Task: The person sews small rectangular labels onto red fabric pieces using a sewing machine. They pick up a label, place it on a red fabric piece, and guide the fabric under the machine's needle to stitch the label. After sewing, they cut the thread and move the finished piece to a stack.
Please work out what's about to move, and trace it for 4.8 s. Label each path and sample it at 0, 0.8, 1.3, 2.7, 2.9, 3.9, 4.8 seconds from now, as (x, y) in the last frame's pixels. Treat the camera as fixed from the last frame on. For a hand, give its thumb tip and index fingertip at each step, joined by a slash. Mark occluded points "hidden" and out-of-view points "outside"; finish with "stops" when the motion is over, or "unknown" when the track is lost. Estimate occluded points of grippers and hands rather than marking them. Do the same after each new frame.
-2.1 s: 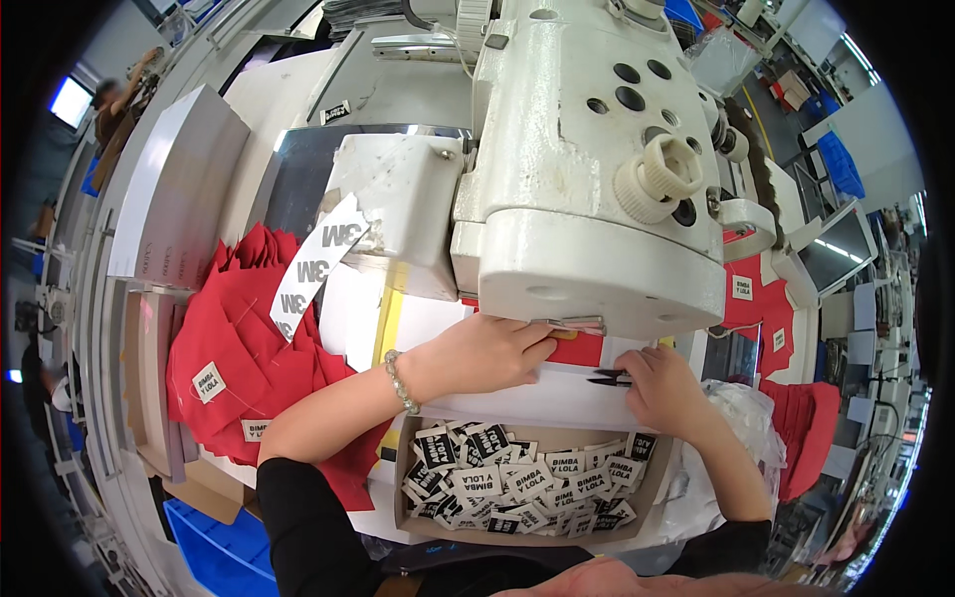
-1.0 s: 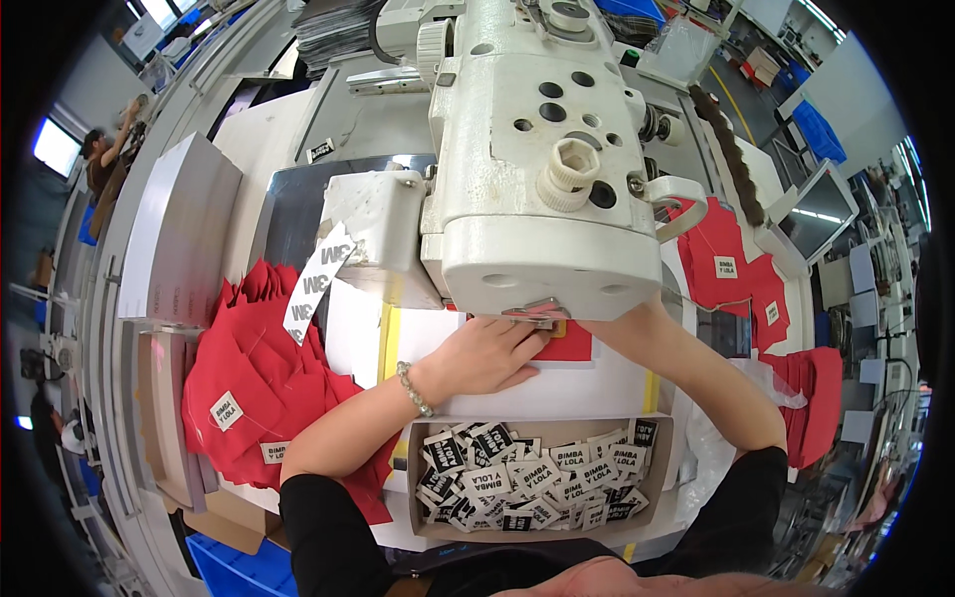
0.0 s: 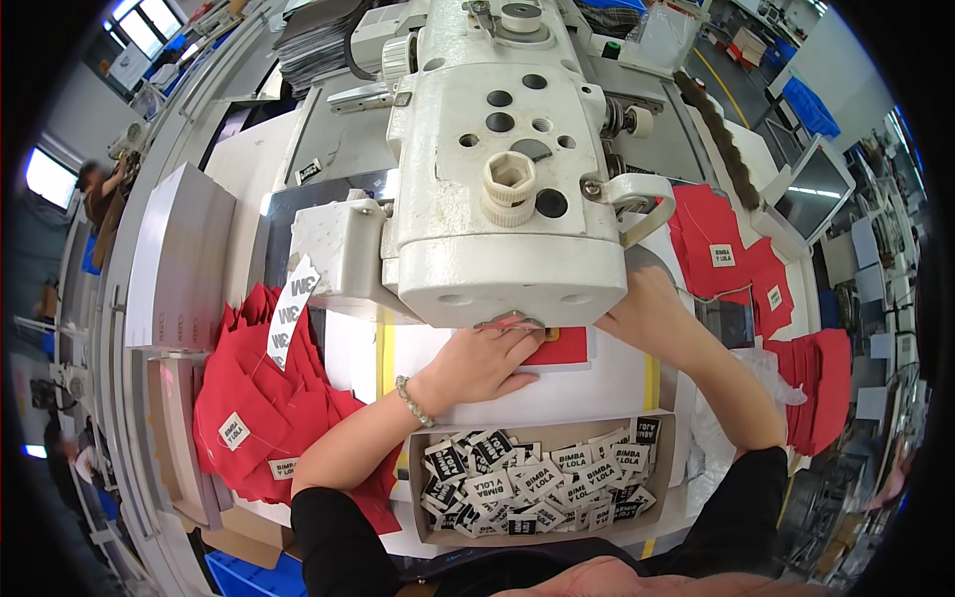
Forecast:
left hand: (532, 375)/(540, 333) (529, 373)/(536, 340) (526, 381)/(527, 341) (531, 380)/(531, 342) (532, 382)/(534, 345) (534, 383)/(539, 355) (538, 384)/(544, 333)
right hand: (583, 312)/(600, 304) (578, 318)/(588, 310) (569, 310)/(568, 306) (570, 311)/(567, 309) (570, 312)/(568, 309) (574, 310)/(575, 303) (571, 307)/(576, 299)

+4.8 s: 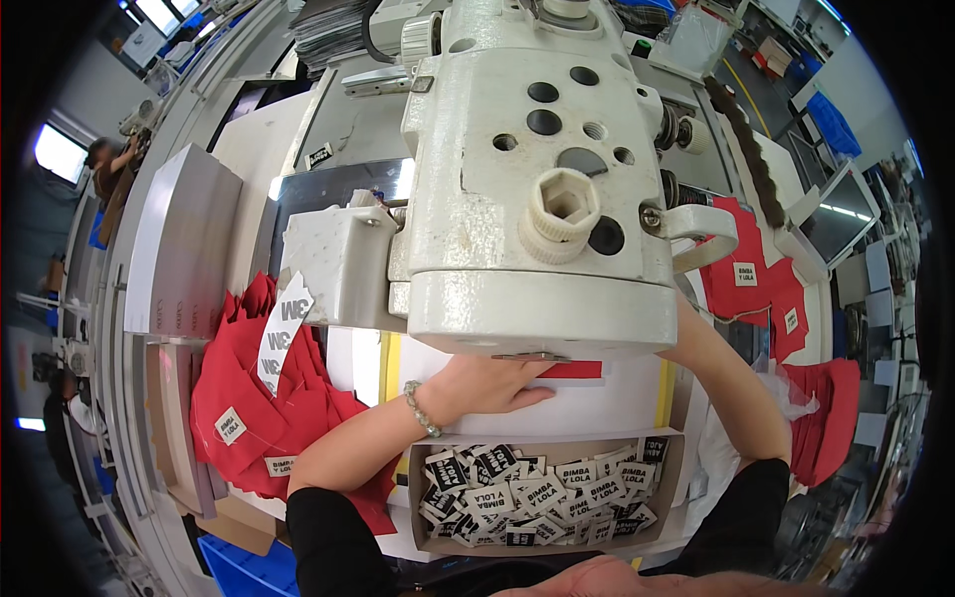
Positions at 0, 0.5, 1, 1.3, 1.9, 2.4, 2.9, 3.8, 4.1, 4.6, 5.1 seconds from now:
red fabric piece with label: (569, 369) (572, 368) (574, 362) (547, 358) (524, 358) (516, 358) (515, 354) (514, 350) (513, 350) (513, 345) (510, 334)
left hand: (549, 394)/(560, 342) (549, 389)/(553, 354) (548, 393)/(556, 358) (491, 402)/(502, 363) (501, 388)/(471, 346) (502, 387)/(483, 331) (502, 385)/(487, 325) (501, 378)/(484, 320) (500, 378)/(482, 324) (500, 377)/(484, 315) (494, 361)/(468, 322)
right hand: (592, 320)/(597, 311) (596, 320)/(596, 313) (618, 335)/(621, 323) (659, 367)/(670, 348) (568, 376)/(550, 344) (550, 376)/(529, 339) (550, 367)/(526, 336) (559, 357)/(534, 335) (557, 355)/(531, 335) (557, 354)/(541, 339) (556, 337)/(541, 325)

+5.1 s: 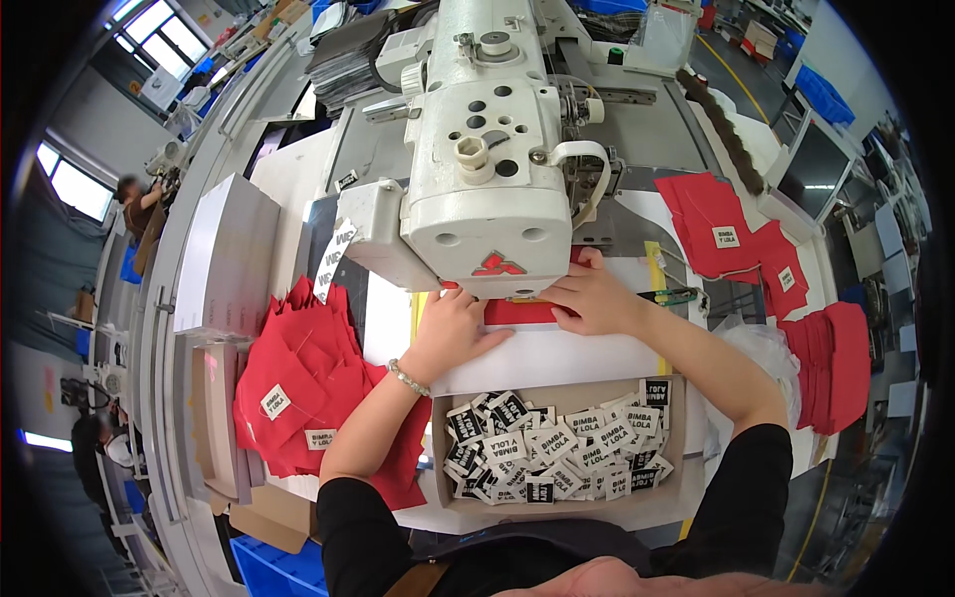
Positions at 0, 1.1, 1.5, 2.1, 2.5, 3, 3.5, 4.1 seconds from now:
black and green thread snips: (667, 297) (667, 297) (667, 297) (667, 297) (667, 297) (658, 298) (651, 300) (607, 280)
red fabric piece with label: (518, 309) (521, 311) (524, 312) (538, 322) (544, 325) (556, 315) stops
left hand: (507, 334)/(482, 304) (507, 335)/(486, 301) (493, 323)/(483, 296) (514, 318)/(524, 307) (517, 325)/(522, 311) (520, 319)/(540, 299) (527, 319)/(548, 301) (528, 315)/(545, 298)
right hand: (558, 308)/(543, 298) (579, 322)/(555, 311) (578, 331)/(560, 317) unknown

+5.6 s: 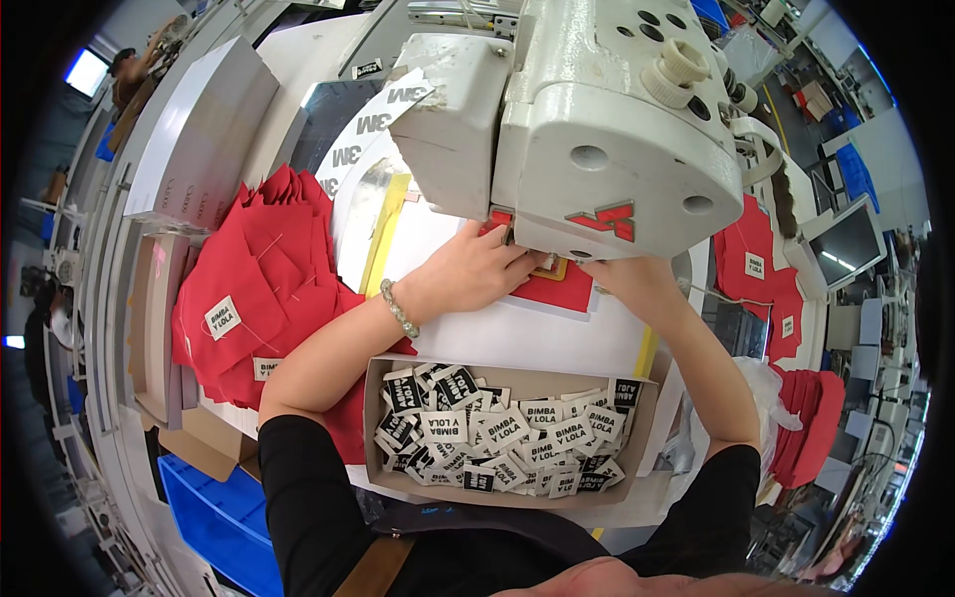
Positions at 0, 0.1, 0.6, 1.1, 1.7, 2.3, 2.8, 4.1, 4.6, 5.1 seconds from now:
black and green thread snips: hidden hidden hidden hidden (636, 289) (647, 288) (645, 287) (633, 278) (653, 269) (668, 283)
red fabric piece with label: (551, 281) (551, 280) (551, 281) (545, 277) (547, 278) (544, 278) (538, 277) (519, 260) (546, 275) (549, 280)
left hand: (517, 273)/(539, 253) (518, 278)/(534, 257) (521, 282)/(535, 255) (519, 280)/(515, 258) (521, 275)/(529, 255) (505, 281)/(528, 265) (508, 277)/(531, 265) (463, 265)/(463, 239) (473, 285)/(499, 269) (496, 292)/(503, 274)
right hand: (579, 256)/(583, 227) (580, 259)/(584, 229) (580, 255)/(585, 224) (591, 256)/(597, 235) (622, 293)/(632, 276) (630, 290)/(639, 276) (629, 291)/(637, 277) (618, 285)/(632, 271) (621, 316)/(624, 301) (604, 302)/(607, 302)

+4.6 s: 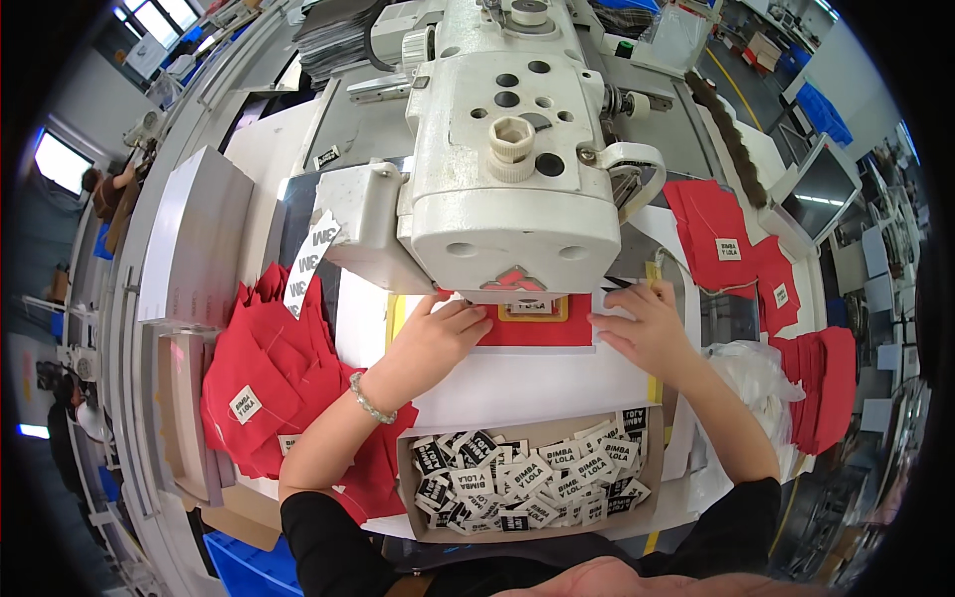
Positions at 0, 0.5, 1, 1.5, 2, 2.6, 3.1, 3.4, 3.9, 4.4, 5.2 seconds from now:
black and green thread snips: (625, 285) (642, 294) (642, 294) (642, 294) (635, 290) (612, 318) (523, 336) (522, 337) (517, 336) (539, 341) (539, 341)
red fabric piece with label: (528, 316) (532, 320) (529, 328) (526, 346) (524, 346) (482, 351) (462, 407) (471, 417) (444, 383) (461, 384) (490, 470)
left hand: (466, 339)/(485, 320) (487, 342)/(490, 324) (475, 355)/(487, 339) (468, 384)/(487, 369) (466, 379)/(483, 367) (465, 423)/(482, 410) (466, 490)/(484, 478) (472, 494)/(488, 486) (408, 350)/(408, 354) (393, 351)/(398, 351) (475, 541)/(477, 542)
right hand: (607, 336)/(605, 322) (589, 327)/(591, 327) (600, 356)/(591, 350) (598, 381)/(591, 374) (647, 309)/(647, 286) (617, 330)/(610, 298) (544, 343)/(523, 329) (539, 349)/(530, 337) (516, 388)/(506, 362) (534, 384)/(533, 379) (563, 464)/(538, 451)

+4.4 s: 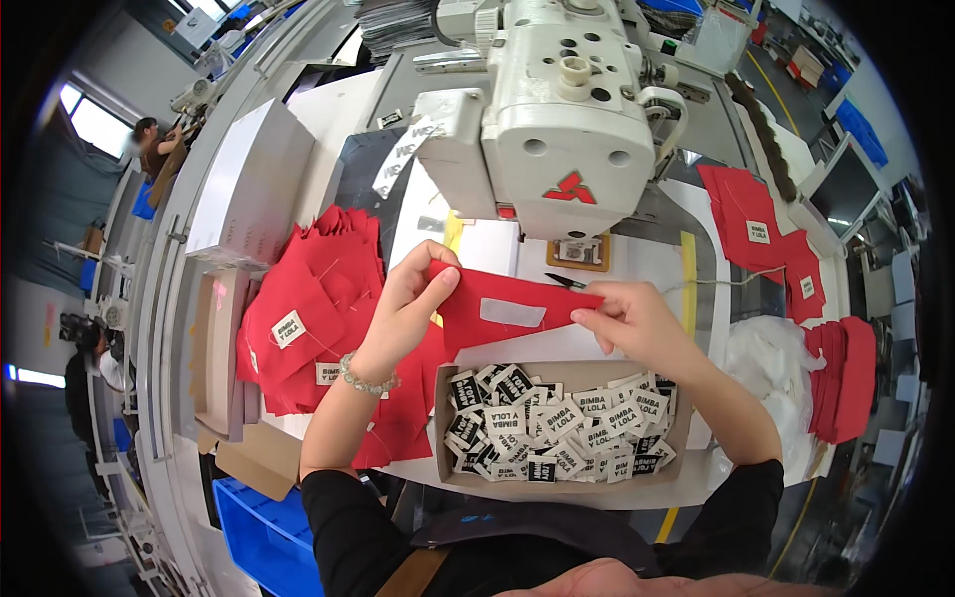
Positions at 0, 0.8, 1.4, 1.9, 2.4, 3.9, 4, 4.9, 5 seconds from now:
red fabric piece with label: (510, 310) (526, 407) (555, 405) (566, 388) (526, 392) hidden hidden hidden hidden
left hand: (451, 272)/(455, 274) (504, 476)/(505, 479) (503, 459)/(510, 460) (488, 397)/(501, 369) (471, 397)/(475, 359) (340, 265)/(334, 237) (342, 264)/(336, 236) (396, 258)/(397, 228) (411, 259)/(414, 230)
right hand: (577, 318)/(576, 318) (597, 407)/(572, 399) (600, 389)/(581, 372) (612, 409)/(608, 351) (559, 438)/(554, 369) (652, 401)/(639, 360) (652, 401)/(639, 359) (672, 397)/(657, 351) (673, 394)/(658, 350)

